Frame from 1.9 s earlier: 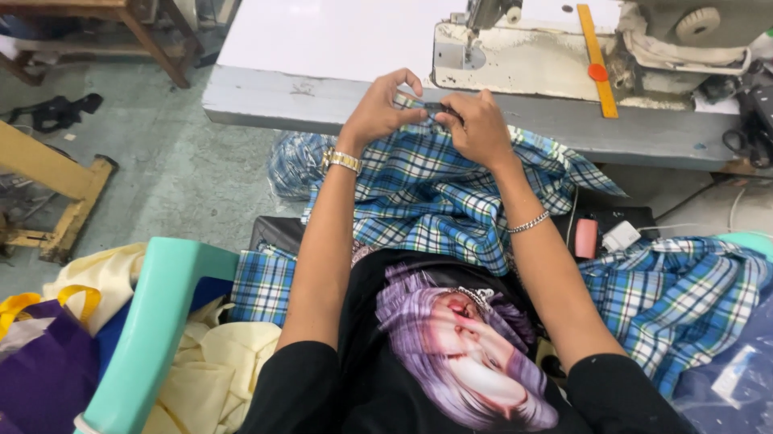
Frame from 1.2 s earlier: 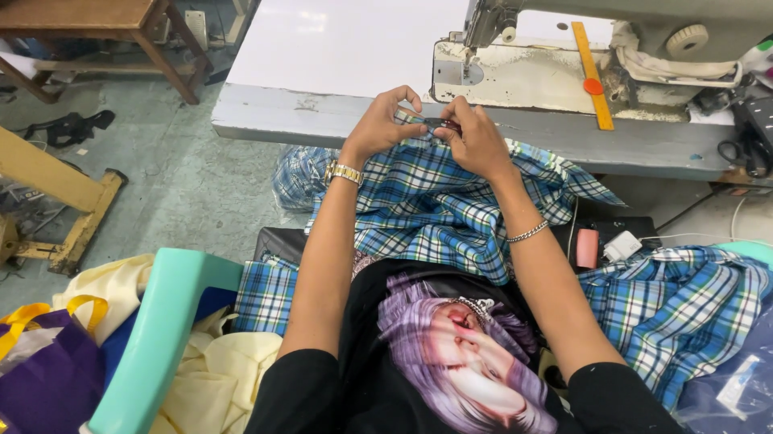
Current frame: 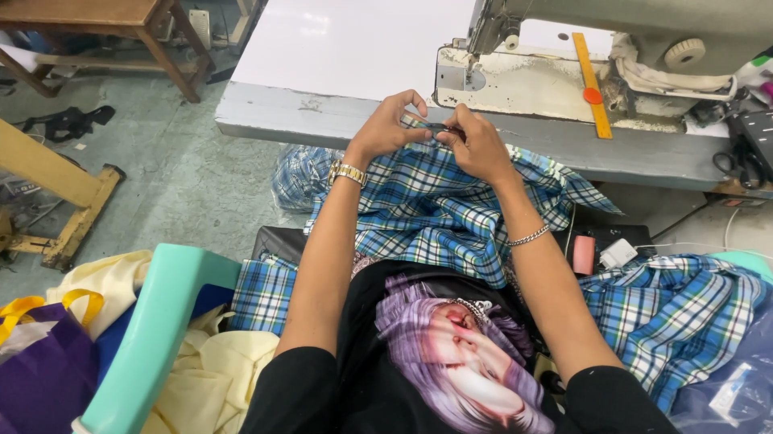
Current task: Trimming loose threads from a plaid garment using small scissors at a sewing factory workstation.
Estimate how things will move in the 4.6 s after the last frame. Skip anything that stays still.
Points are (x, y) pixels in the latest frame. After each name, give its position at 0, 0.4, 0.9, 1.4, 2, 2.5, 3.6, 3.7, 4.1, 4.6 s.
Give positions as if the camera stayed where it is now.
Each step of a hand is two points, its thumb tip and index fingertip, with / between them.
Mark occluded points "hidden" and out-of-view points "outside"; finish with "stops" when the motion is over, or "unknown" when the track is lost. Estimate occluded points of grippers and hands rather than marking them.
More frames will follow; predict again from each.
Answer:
left hand: (429, 135)/(426, 114) (433, 136)/(429, 116) (433, 137)/(431, 116) (434, 137)/(432, 117) (435, 141)/(434, 118) (436, 143)/(437, 118) stops

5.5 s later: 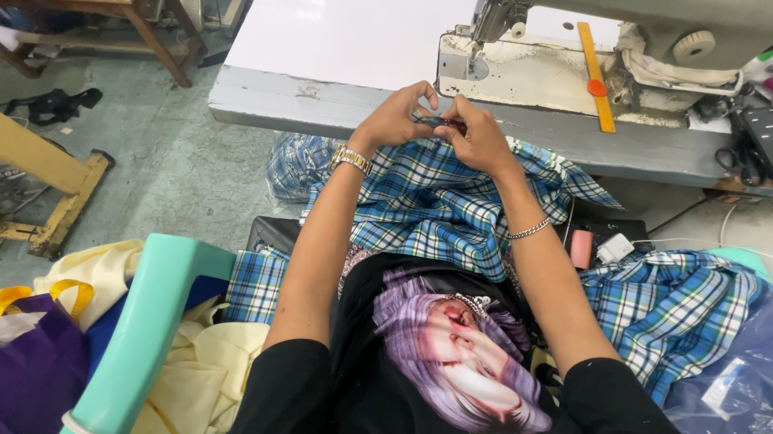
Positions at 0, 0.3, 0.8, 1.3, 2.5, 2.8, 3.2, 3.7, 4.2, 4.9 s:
small dark thread snips: (451, 123) (450, 123) (467, 99) (471, 104) (490, 97) (481, 108) (485, 101) (474, 113) (477, 124) (495, 98)
left hand: (442, 135)/(438, 108) (442, 135)/(439, 109) (440, 123)/(431, 107) (431, 97)/(420, 88) (422, 89)/(414, 88) (421, 89)/(413, 88) (419, 87)/(411, 86) (412, 88)/(412, 86) (413, 92)/(414, 89) (418, 92)/(421, 86)
right hand: (433, 129)/(446, 122) (433, 128)/(446, 122) (464, 97)/(462, 99) (451, 108)/(453, 111) (474, 97)/(470, 105) (450, 116)/(457, 105) (470, 100)/(471, 115) (457, 113)/(463, 110) (462, 125)/(467, 115) (502, 97)/(486, 114)

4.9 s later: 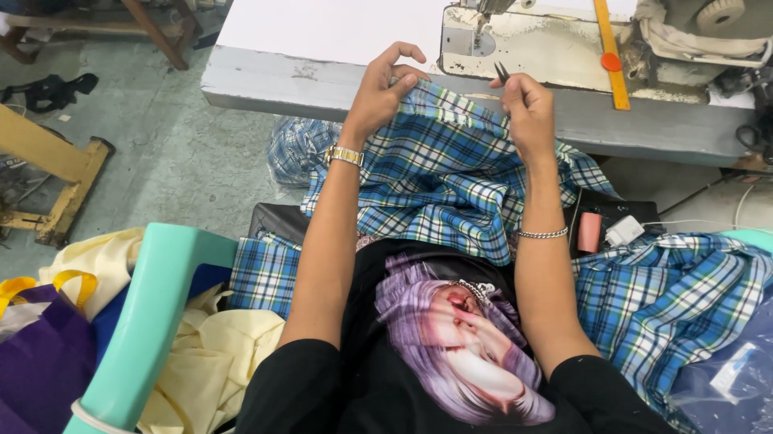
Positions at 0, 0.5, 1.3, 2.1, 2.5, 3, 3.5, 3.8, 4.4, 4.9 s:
small dark thread snips: (502, 76) (519, 73) (483, 99) (476, 110) (468, 104) (465, 113) (460, 113) (461, 116) (505, 96) (497, 118)
left hand: (420, 71)/(424, 65) (408, 86)/(430, 74) (454, 104)/(452, 110) (444, 96)/(443, 108) (439, 96)/(403, 102) (436, 100)/(436, 119) (437, 102)/(446, 113) (437, 102)/(445, 115) (433, 101)/(443, 113) (412, 111)/(420, 106)
right hand: (510, 75)/(493, 93) (512, 74)/(498, 86) (480, 99)/(483, 106) (467, 109)/(475, 115) (469, 110)/(472, 108) (456, 116)/(463, 114) (457, 118)/(460, 114) (457, 117)/(459, 116) (500, 99)/(486, 96) (471, 128)/(475, 126)

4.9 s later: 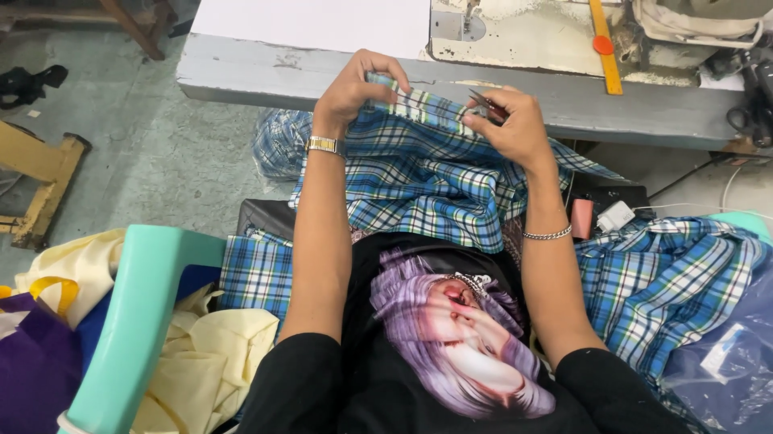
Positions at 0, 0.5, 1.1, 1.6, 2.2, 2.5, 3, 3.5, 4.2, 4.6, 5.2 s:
blue plaid garment: (425, 169) (429, 167) (441, 176) stops
small dark thread snips: (488, 105) (484, 104) (486, 81) (475, 74) (469, 86) (470, 88) (478, 82) (465, 85) (460, 86) (460, 86) (469, 86)
left hand: (401, 99)/(409, 94) (383, 81)/(416, 52) (458, 93)/(444, 104) (461, 92)/(454, 104) (459, 88)/(449, 103) (459, 90)/(455, 100) (459, 93)/(448, 98) (451, 95)/(433, 96) (449, 94)/(428, 92) (453, 94)/(429, 94) (462, 91)/(434, 93)
right hand: (462, 117)/(466, 114) (464, 110)/(468, 108) (458, 94)/(467, 96) (476, 68)/(482, 82) (464, 84)/(471, 88) (466, 88)/(474, 94) (474, 81)/(477, 83) (448, 87)/(454, 85) (449, 86)/(458, 90) (450, 86)/(459, 93) (447, 89)/(454, 83)

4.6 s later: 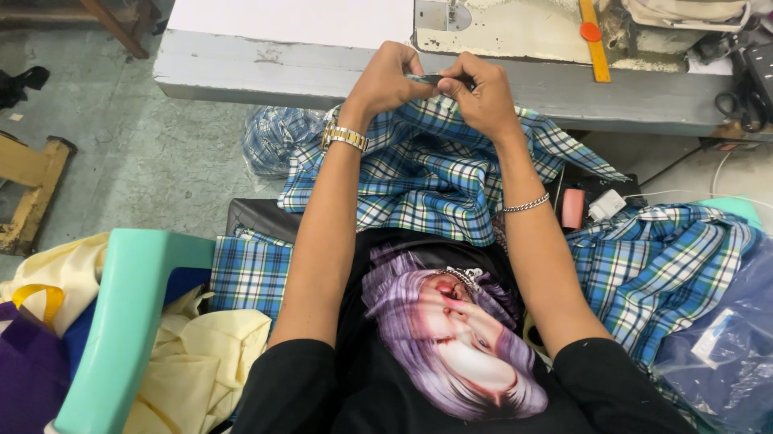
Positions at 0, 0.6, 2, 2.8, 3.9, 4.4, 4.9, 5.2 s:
blue plaid garment: (425, 169) (426, 173) (443, 211) (445, 172) (326, 145) (279, 134) (404, 123) (373, 95)
small dark thread snips: (447, 80) (455, 79) (528, 177) hidden hidden hidden (558, 226) hidden
left hand: (440, 88)/(415, 88) (448, 85)/(420, 87) (534, 202)/(547, 130) (493, 89)/(487, 93) unknown
right hand: (436, 80)/(446, 86) (434, 83)/(441, 76) (501, 161)/(506, 152) (451, 175)/(471, 157) (508, 155)/(503, 165) (399, 302)/(378, 201) (478, 288)/(542, 154) (473, 174)/(487, 173)

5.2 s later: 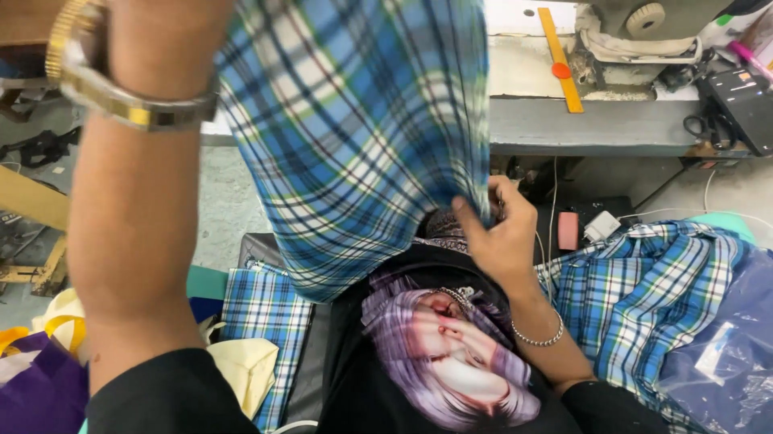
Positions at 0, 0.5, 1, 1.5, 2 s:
blue plaid garment: (362, 133) (470, 80) (455, 129) (390, 160) (343, 150)
small dark thread snips: hidden hidden hidden (632, 37) (596, 87)
left hand: (11, 146)/(11, 156) (64, 103)/(61, 115) outside (150, 14)/(143, 37) (79, 9)/outside
right hand: (452, 195)/(466, 194) (652, 98)/(712, 106) (448, 222)/(478, 246) (592, 30)/(622, 63) (551, 89)/(573, 78)

